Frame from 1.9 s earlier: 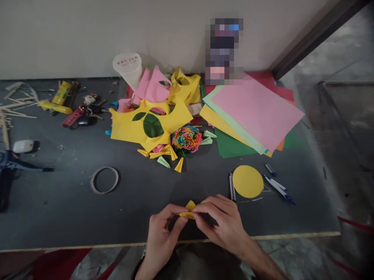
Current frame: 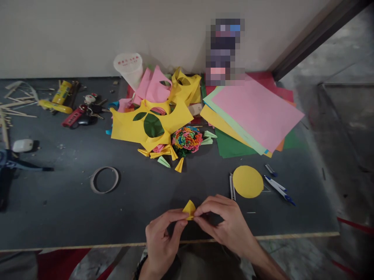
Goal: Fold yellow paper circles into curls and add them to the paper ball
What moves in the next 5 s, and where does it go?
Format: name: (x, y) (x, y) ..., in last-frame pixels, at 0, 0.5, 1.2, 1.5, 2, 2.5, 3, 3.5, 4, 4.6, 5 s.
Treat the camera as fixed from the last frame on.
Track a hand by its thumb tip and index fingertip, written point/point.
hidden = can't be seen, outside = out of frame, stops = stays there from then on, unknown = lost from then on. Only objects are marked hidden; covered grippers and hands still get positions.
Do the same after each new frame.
small folded yellow paper cone: (189, 210) (168, 207) (188, 214) (190, 221) (187, 222) (183, 223) (183, 225) (181, 219) (185, 213) stops
thin metal rod: (224, 214) (241, 202) (233, 212) (232, 208) (232, 212) (233, 214) (240, 225) (228, 208) stops
left hand: (184, 217)/(189, 218) (160, 199)/(164, 201) (185, 214)/(189, 210) (189, 223)/(193, 212) (189, 216)/(193, 220) (188, 216)/(191, 219) (186, 215)/(185, 224) (184, 215)/(190, 215) (188, 207)/(191, 213) (186, 209)/(190, 211) (187, 210)/(190, 213)
right hand: (195, 215)/(195, 218) (225, 200)/(217, 204) (206, 218)/(200, 206) (202, 216)/(198, 218) (201, 216)/(193, 212) (203, 218)/(192, 214) (197, 239)/(189, 226) (195, 213)/(193, 214) (197, 207)/(195, 212) stops

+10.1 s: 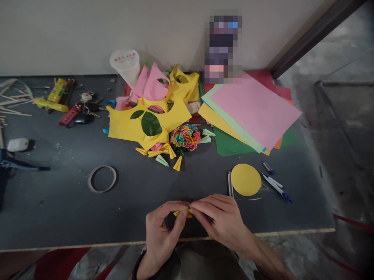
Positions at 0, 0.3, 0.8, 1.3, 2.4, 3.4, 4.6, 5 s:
small folded yellow paper cone: (183, 213) (184, 210) (185, 210) (185, 210) (187, 212) (191, 218) (182, 212) (177, 186)
thin metal rod: (225, 204) (225, 201) (223, 202) (224, 201) (235, 205) (240, 222) (239, 226) (232, 195)
left hand: (184, 209)/(189, 210) (186, 208)/(189, 209) (183, 208)/(188, 209) (182, 209)/(186, 207) (182, 211)/(184, 210) (184, 207)/(187, 210) (175, 205)/(176, 205) (170, 194)/(174, 188)
right hand: (193, 207)/(189, 209) (193, 206)/(192, 210) (192, 209)/(190, 209) (194, 207)/(193, 210) (204, 225)/(192, 216) (217, 215)/(196, 221) (223, 224)/(209, 231) (209, 207)/(201, 203)

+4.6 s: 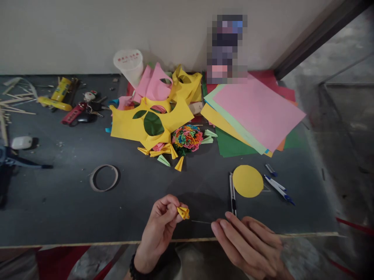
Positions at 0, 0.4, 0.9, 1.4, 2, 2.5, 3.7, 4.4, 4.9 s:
small folded yellow paper cone: (183, 212) (178, 186) (171, 161) stops
thin metal rod: (241, 228) (234, 197) (259, 199) (286, 211) (244, 215) (247, 185) stops
yellow paper circle: (248, 181) (248, 181) (248, 181) (249, 185) (200, 220) (190, 207) (193, 210) (199, 218) (203, 214)
left hand: (177, 206)/(178, 205) (172, 194)/(176, 188) (176, 208)/(184, 198) (185, 217)/(196, 211) (176, 219)/(190, 221) (181, 213)/(180, 215) (189, 210)/(191, 218) (187, 214)/(186, 223) (194, 219)/(194, 228)
right hand: (225, 226)/(210, 232) (211, 208)/(203, 204) (224, 194)/(221, 188) (248, 194)/(246, 186) (223, 218)/(211, 206) (231, 199)/(235, 178) (203, 203)/(200, 204) (193, 224)/(211, 187) (199, 215)/(210, 182)

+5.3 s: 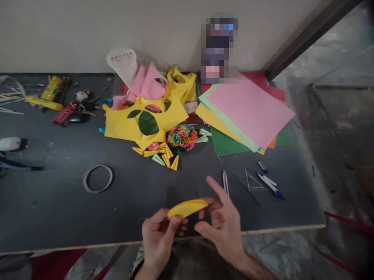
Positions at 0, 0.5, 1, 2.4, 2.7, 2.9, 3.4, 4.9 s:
yellow paper circle: (188, 208) (193, 210) (191, 218) (186, 211) (184, 212) (184, 209) (190, 218) (195, 204)
left hand: (178, 213)/(180, 220) (184, 216)/(186, 207) (179, 223)/(190, 204) (182, 210)/(180, 199) unknown
right hand: (204, 207)/(217, 177) (211, 203)/(216, 180) (205, 207)/(202, 197) (194, 205)/(190, 196) (201, 206)/(194, 188) (198, 222)/(187, 208) (192, 222)/(193, 218) (196, 198)/(199, 199)

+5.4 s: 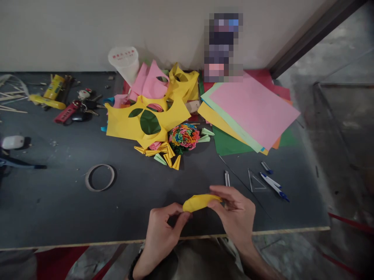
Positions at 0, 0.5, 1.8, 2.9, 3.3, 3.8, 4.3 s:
yellow paper circle: (200, 202) (200, 204) hidden (183, 211) (188, 203) (188, 205) (189, 213)
left hand: (188, 211)/(190, 219) (192, 220)/(191, 232) (186, 231)/(184, 202) (170, 208)/(172, 191) (184, 213)/(183, 206) (184, 209)/(184, 210) (181, 203)/(182, 208)
right hand: (205, 198)/(211, 186) (193, 216)/(202, 179) unknown

